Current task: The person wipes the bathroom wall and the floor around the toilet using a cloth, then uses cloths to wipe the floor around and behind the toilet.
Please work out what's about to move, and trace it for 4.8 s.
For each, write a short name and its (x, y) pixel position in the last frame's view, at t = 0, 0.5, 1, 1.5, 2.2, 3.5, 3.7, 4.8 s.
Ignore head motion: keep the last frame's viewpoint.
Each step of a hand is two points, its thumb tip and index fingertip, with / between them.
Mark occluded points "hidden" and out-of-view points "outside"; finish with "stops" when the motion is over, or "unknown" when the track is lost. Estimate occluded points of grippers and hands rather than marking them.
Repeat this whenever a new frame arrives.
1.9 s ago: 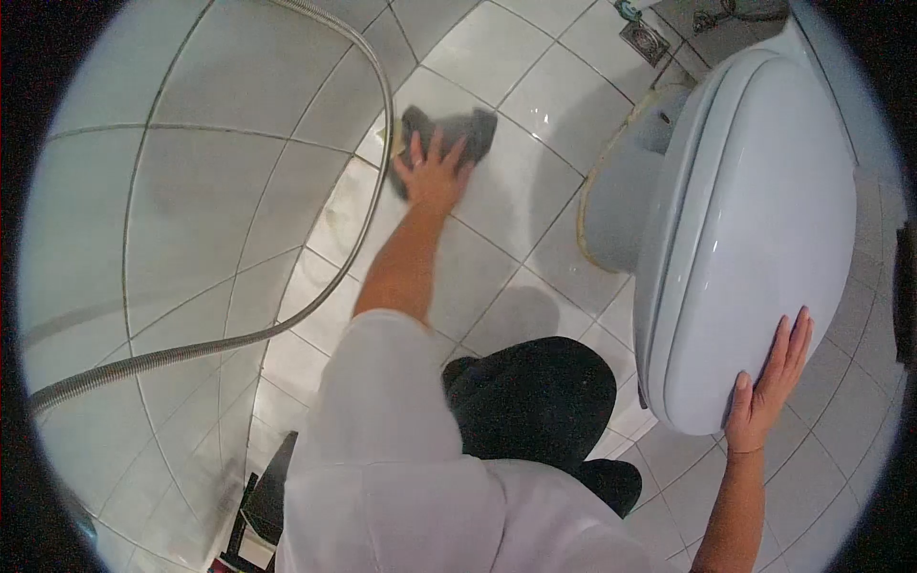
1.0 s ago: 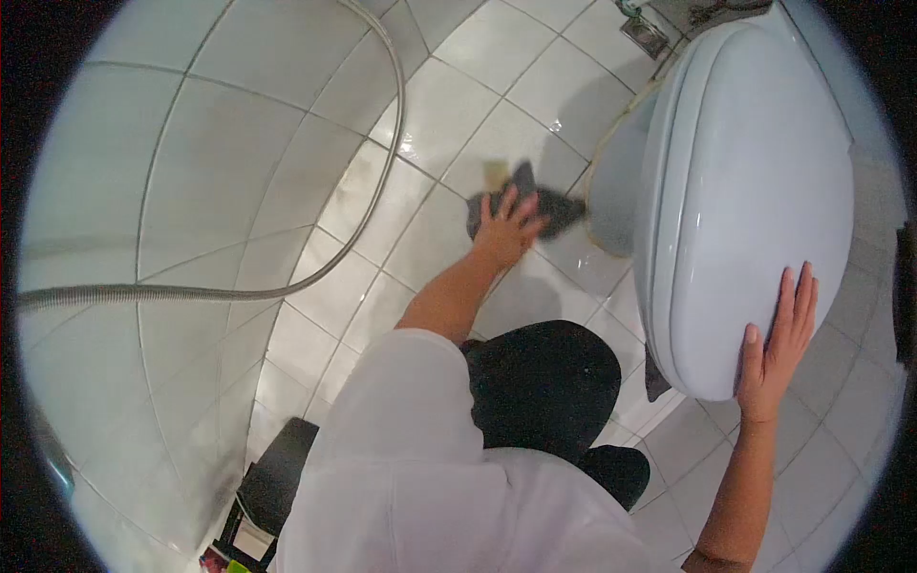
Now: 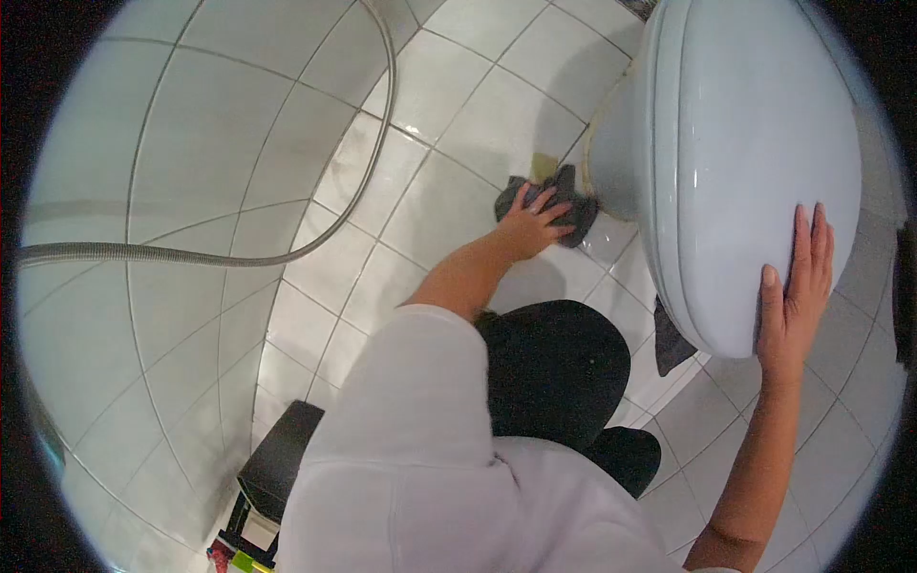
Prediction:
gray cloth with yellow tag: (549, 203) (351, 268) (422, 259) (656, 548) (702, 539) (339, 491) outside (358, 405)
left hand: (553, 233)/(570, 217) (348, 277)/(347, 259) (392, 260)/(400, 239) outside/(713, 536) outside (281, 566)/(278, 546) (223, 546)/(238, 500) (261, 487)/(265, 487)
right hand: (768, 259)/(800, 206) (773, 265)/(805, 218) (619, 324)/(653, 318) (737, 510)/(662, 446) (729, 546)/(704, 510) (311, 503)/(352, 466) outside/(284, 561) (341, 409)/(357, 393)

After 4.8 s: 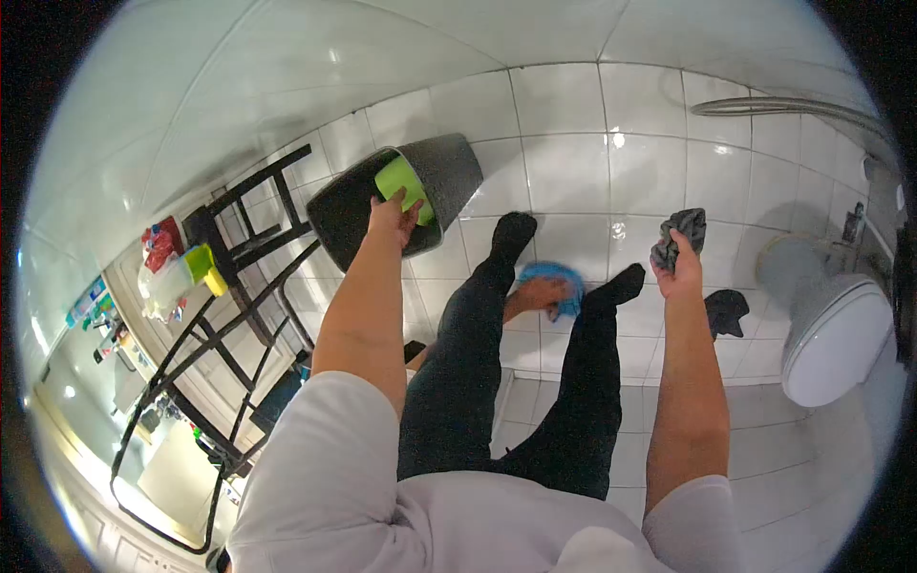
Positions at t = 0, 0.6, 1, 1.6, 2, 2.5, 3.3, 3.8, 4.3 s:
gray cloth with yellow tag: (681, 236) (681, 248) (702, 261) (659, 213) (665, 246) (876, 408) hidden hidden hidden
green plastic water dipper: (404, 188) (378, 239) (332, 259) (354, 213) (423, 238) (423, 238) hidden hidden hidden
left hand: (399, 184)/(392, 187) (393, 317)/(374, 307) (352, 296)/(333, 295) (380, 236)/(368, 231) (641, 237)/(631, 185) unknown
right hand: (670, 227)/(674, 226) (670, 245)/(680, 239) (690, 256)/(699, 250) (642, 221)/(649, 210) (689, 284)/(685, 264) unknown

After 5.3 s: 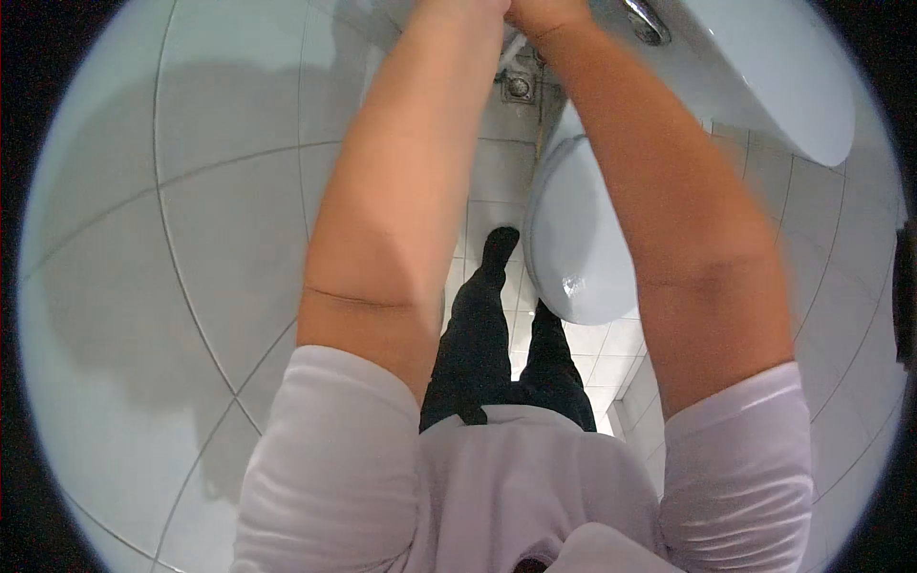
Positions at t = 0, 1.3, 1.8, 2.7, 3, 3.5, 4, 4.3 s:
gray cloth with yellow tag: hidden (641, 385) (649, 340) stops
dark charcoal cloth: (606, 273) (606, 273) (606, 273) (682, 261) (658, 311) (677, 298) (646, 279) (658, 307)
left hand: outside (664, 306)/(673, 302) (670, 292)/(680, 280) stops
right hand: outside (644, 381)/(653, 380) (625, 362)/(638, 364) (659, 259)/(670, 252) (616, 295)/(629, 287) (659, 263)/(670, 268) (582, 259)/(586, 243) (641, 336)/(652, 343)

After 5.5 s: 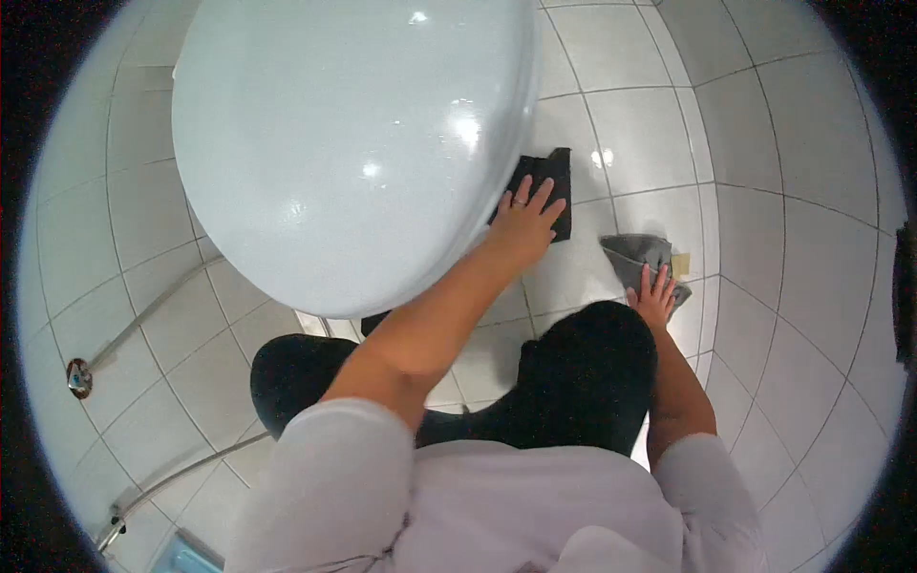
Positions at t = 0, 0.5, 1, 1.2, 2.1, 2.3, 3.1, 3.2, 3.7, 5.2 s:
gray cloth with yellow tag: (642, 261) (644, 259) hidden hidden (590, 110) (687, 248) (693, 387) (640, 440) (681, 153) (664, 110)
dark charcoal cloth: (539, 193) (459, 234) (390, 272) (362, 276) (449, 263) (431, 262) (499, 248) stops
left hand: (549, 234)/(560, 201) (412, 232)/(419, 204) (417, 312)/(421, 285) (395, 296)/(387, 274) (432, 273)/(421, 244) (431, 298)/(424, 264) (550, 62)/(605, 45) (523, 61)/(572, 35) (560, 95)/(588, 34) outside
right hand: (627, 289)/(646, 261) (628, 289)/(646, 257) (563, 208)/(561, 184) (551, 207)/(550, 184) (580, 144)/(586, 119) (665, 261)/(686, 251) (671, 385)/(681, 390) (635, 423)/(633, 434) (660, 168)/(673, 149) (679, 91)/(689, 94)

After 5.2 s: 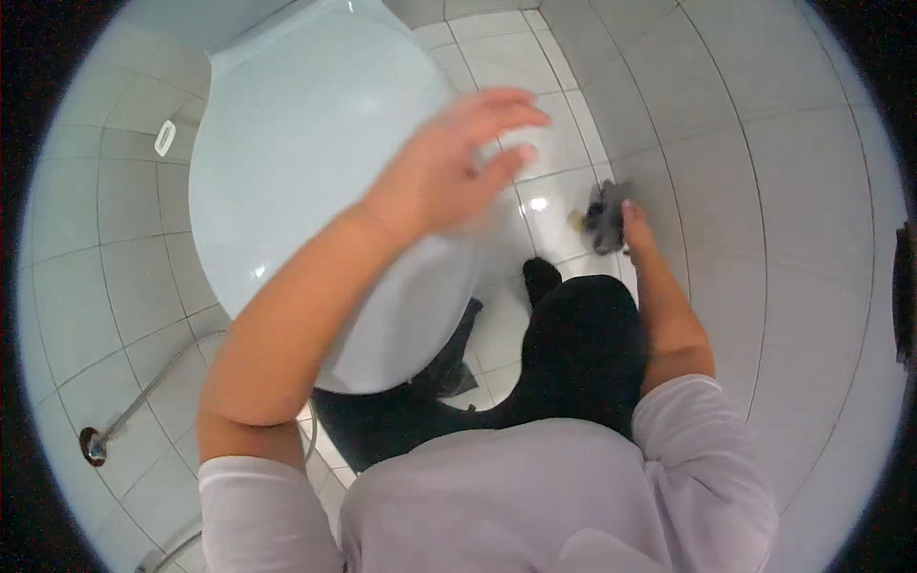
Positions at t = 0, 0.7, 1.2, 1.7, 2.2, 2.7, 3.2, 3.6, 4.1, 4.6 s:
gray cloth with yellow tag: (605, 218) (546, 62) (480, 137) (437, 27) (391, 67) (513, 36) (360, 66) (497, 20) (413, 106) (436, 66)
left hand: (526, 145)/(537, 108) (397, 41)/(395, 29) (401, 41)/(398, 29) (403, 41)/(395, 33) (406, 38)/(393, 35) (408, 36)/(389, 36) (411, 34)/(390, 38) (413, 32)/(392, 36) (406, 33)/(390, 31) (404, 18)/(392, 4)
right hand: (619, 201)/(628, 198) (514, 80)/(524, 64) (477, 151)/(463, 138) (442, 39)/(434, 32) (382, 86)/(376, 80) (511, 29)/(521, 17) (365, 49)/(358, 39) (482, 41)/(481, 30) (434, 129)/(421, 116) (452, 96)/(438, 79)

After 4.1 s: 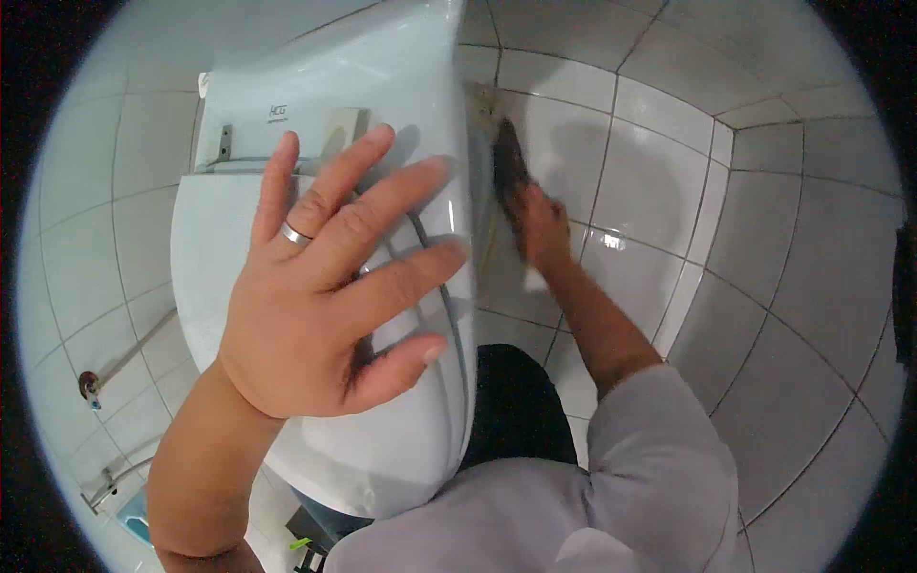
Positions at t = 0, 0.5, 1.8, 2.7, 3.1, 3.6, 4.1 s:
gray cloth with yellow tag: (509, 172) (563, 141) (434, 377) (297, 303) stops
dark charcoal cloth: hidden hidden (269, 466) (328, 430) (266, 449) (252, 476) (312, 485)
left hand: (430, 333)/(431, 244) (429, 327)/(429, 243) (488, 401)/(499, 394) (408, 407)/(411, 392) (326, 408)/(311, 404) (288, 417)/(284, 406) (345, 477)/(348, 476)
right hand: (515, 219)/(511, 190) (559, 190)/(555, 158) (204, 407)/(189, 384) (203, 404)/(197, 380) (206, 390)/(203, 363) (205, 374)/(205, 345) (202, 368)/(204, 338)

